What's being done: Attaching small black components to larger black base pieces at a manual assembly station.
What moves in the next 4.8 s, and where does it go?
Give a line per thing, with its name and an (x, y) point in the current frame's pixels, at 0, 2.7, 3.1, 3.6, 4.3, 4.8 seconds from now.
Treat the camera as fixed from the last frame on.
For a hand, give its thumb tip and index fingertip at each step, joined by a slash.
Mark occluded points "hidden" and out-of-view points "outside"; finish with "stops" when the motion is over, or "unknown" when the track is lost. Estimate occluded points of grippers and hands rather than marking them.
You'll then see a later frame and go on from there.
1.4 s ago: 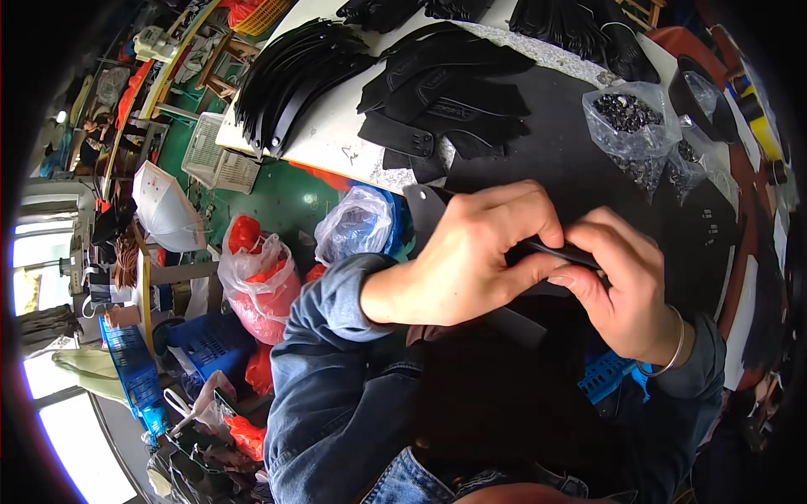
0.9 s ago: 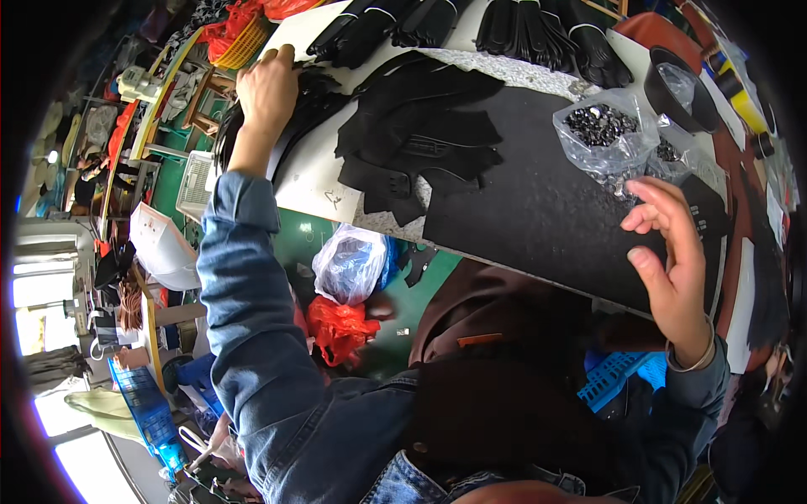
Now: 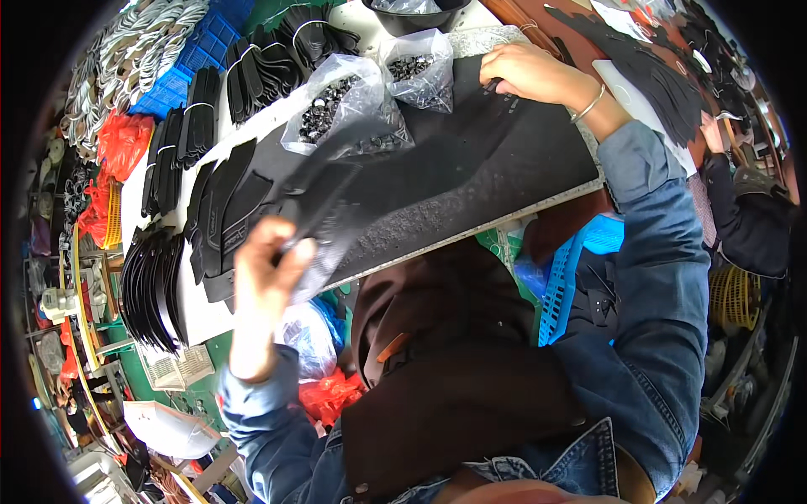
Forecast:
black leather strap piece: (330, 202) (364, 241) (339, 278) (334, 288) (312, 288) (328, 272)
left hand: (307, 246)/(293, 242) (359, 291)/(344, 279) (350, 279)/(318, 278) (348, 288)/(318, 285) (308, 298)/(279, 295) (324, 274)/(308, 271)
right hand: (497, 89)/(487, 77) (334, 92)/(335, 85) (324, 267)/(337, 255) (330, 263)/(335, 258) (355, 290)/(350, 259) (372, 99)/(370, 91)

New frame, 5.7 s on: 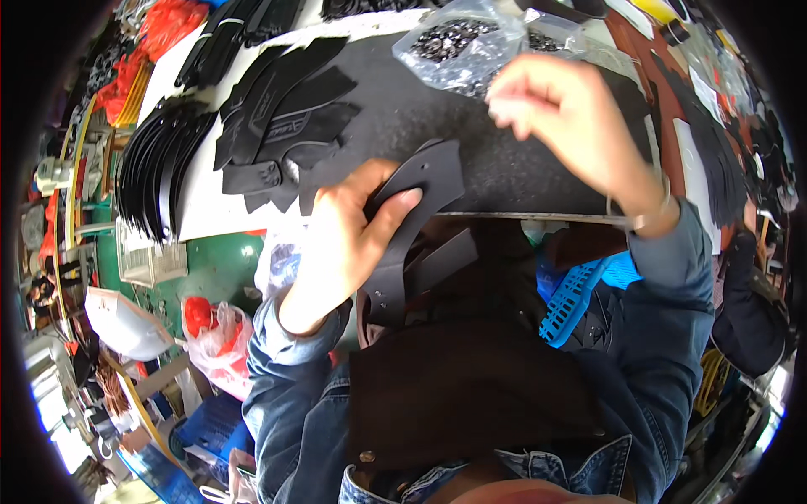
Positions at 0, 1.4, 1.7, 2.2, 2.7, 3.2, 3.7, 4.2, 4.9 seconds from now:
black leather strap piece: (410, 208) (402, 221) (400, 228) (402, 230) (434, 238) (424, 249) (198, 143) (180, 119) hidden
left hand: (413, 195)/(403, 186) (411, 208)/(393, 198) (417, 217)/(396, 203) (422, 223)/(403, 207) (445, 247)/(417, 228) (445, 254)/(420, 233) (225, 106)/(194, 103) (196, 101)/(180, 98) (385, 171)/(359, 153)
right hand: (504, 100)/(501, 96) (457, 34)/(464, 31) (461, 34)/(460, 26) (466, 12)/(466, 14) (427, 207)/(440, 203) (437, 275)/(445, 229) (403, 219)/(378, 120) (523, 142)/(501, 87) (595, 102)/(591, 91)

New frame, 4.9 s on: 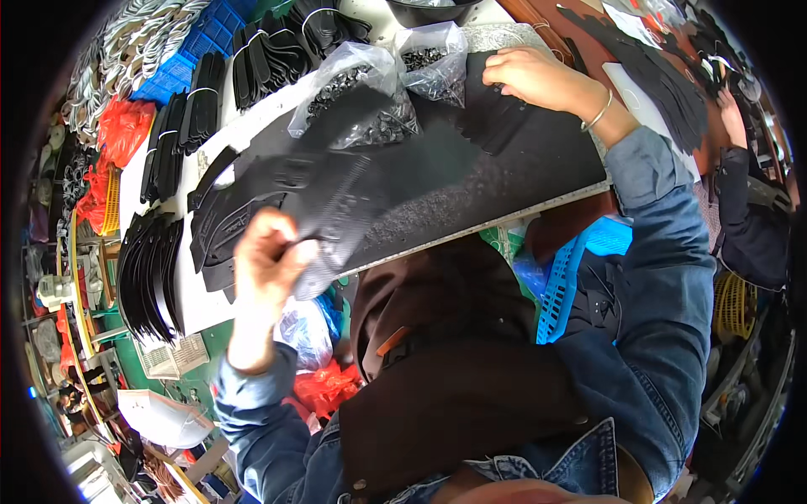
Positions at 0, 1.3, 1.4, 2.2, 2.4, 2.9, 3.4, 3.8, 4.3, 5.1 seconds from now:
black leather strap piece: (347, 195) (383, 211) (383, 211) (344, 253) (337, 259) (348, 259) (371, 235) (343, 270) (335, 287) (327, 271)
left hand: (312, 245)/(287, 237) (337, 288)/(341, 261) (335, 289)/(340, 262) (326, 262)/(325, 245) (328, 265)/(325, 246) (346, 272)/(326, 254) (357, 280)/(338, 270) (355, 288)/(318, 278) (351, 291)/(323, 286) (337, 272)/(310, 257)
right hand: (503, 89)/(495, 80) (421, 57)/(420, 53) (416, 43)/(413, 41) (364, 247)/(358, 242) (359, 253)/(355, 249) (333, 230)/(337, 205) (338, 73)/(339, 69) (332, 240)/(333, 236) (336, 303)/(338, 274) (357, 245)/(353, 227)

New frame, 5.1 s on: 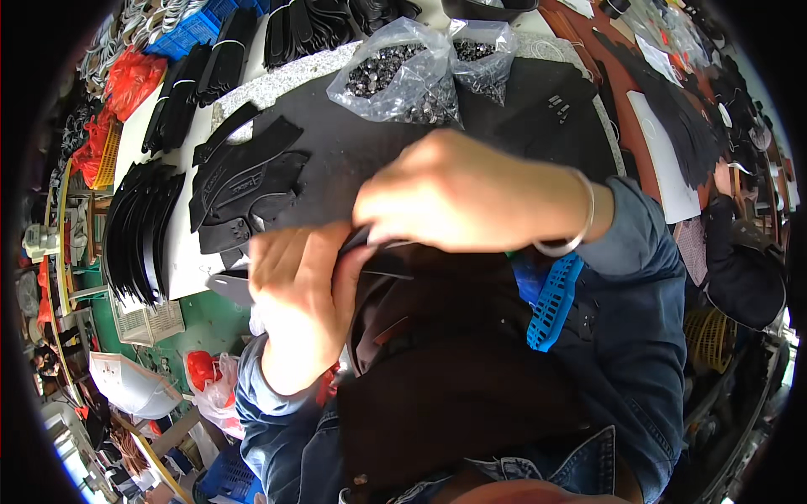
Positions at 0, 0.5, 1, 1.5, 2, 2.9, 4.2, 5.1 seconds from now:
black leather strap piece: (353, 246) (384, 254) (382, 255) (376, 248) (357, 245) (349, 277) (402, 275) (388, 284)
left hand: (362, 248)/(337, 227) (375, 257)/(362, 253) (377, 244)/(366, 234) (384, 264)/(352, 257) (366, 250)/(342, 240) (367, 270)/(341, 266) (411, 290)/(381, 281) (406, 287)/(374, 271)
right hand: (390, 222)/(387, 203) (466, 44)/(465, 39) (397, 220)/(396, 209) (404, 233)/(421, 224) (359, 242)/(357, 217) (388, 46)/(385, 42) (374, 257)/(388, 258) (389, 317)/(406, 265)

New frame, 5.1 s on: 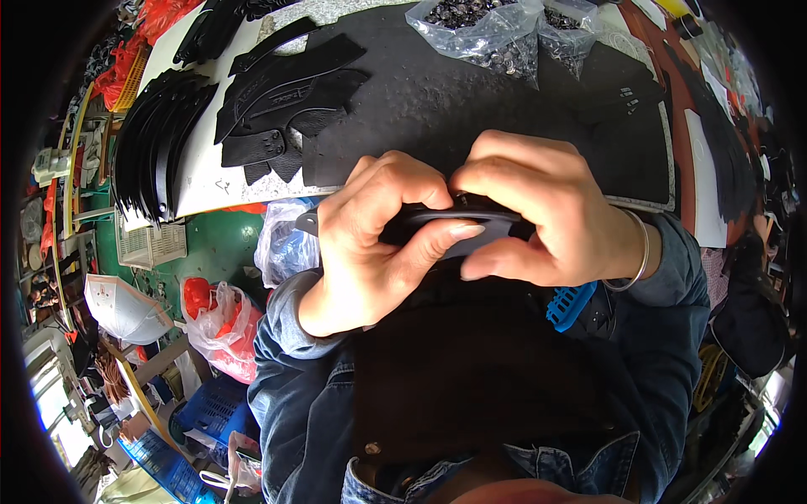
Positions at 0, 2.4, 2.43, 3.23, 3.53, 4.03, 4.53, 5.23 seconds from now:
black leather strap piece: hidden (277, 69) (279, 66) (483, 132) (454, 148) (470, 131) (474, 138) (445, 155)
narrow black leather strip: hidden hidden hidden (580, 78) (462, 144) hidden hidden hidden
left hand: (470, 231)/(441, 204) (246, 104)/(221, 97) (245, 100)/(218, 96) (398, 198)/(413, 155) (375, 189)/(401, 163) (380, 198)/(398, 173) (387, 197)/(408, 175) (430, 166)/(433, 141)
right hand: (452, 259)/(478, 205) (601, 101)/(597, 74) (609, 101)/(606, 75) (628, 84)/(613, 65) (496, 99)/(481, 86) (553, 16)/(554, 11) (550, 5)/(550, 1) (473, 167)/(493, 157)

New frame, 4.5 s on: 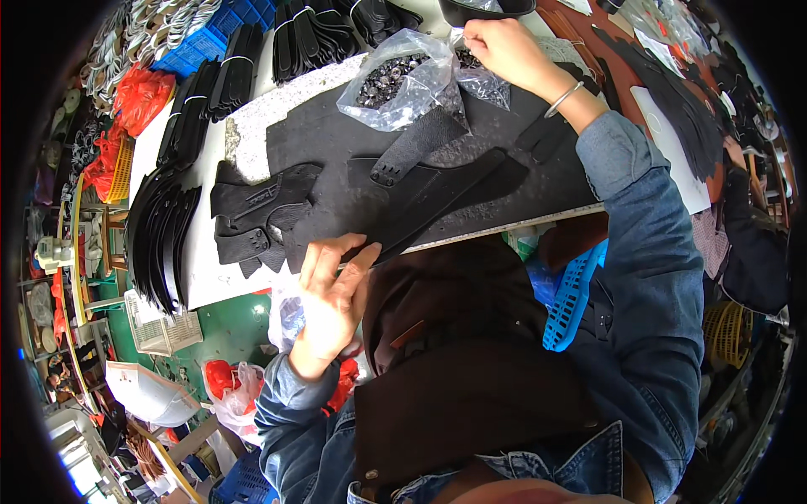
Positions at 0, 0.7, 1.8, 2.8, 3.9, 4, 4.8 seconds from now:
black leather strap piece: (422, 199) (389, 229) (415, 215) (387, 262) (398, 252) (391, 244) (393, 246)
left hand: (362, 269)/(372, 248) (381, 241)/(377, 220) (399, 263)/(381, 248) (397, 267)/(373, 258) (390, 254)/(376, 247) (386, 249)/(372, 242) (400, 265)/(369, 259)
right hand: (467, 41)/(467, 36) (414, 233)/(426, 221) (394, 76)/(376, 80) (393, 292)/(387, 243) (461, 60)/(466, 54) (464, 53)/(470, 49) (421, 233)/(444, 221)

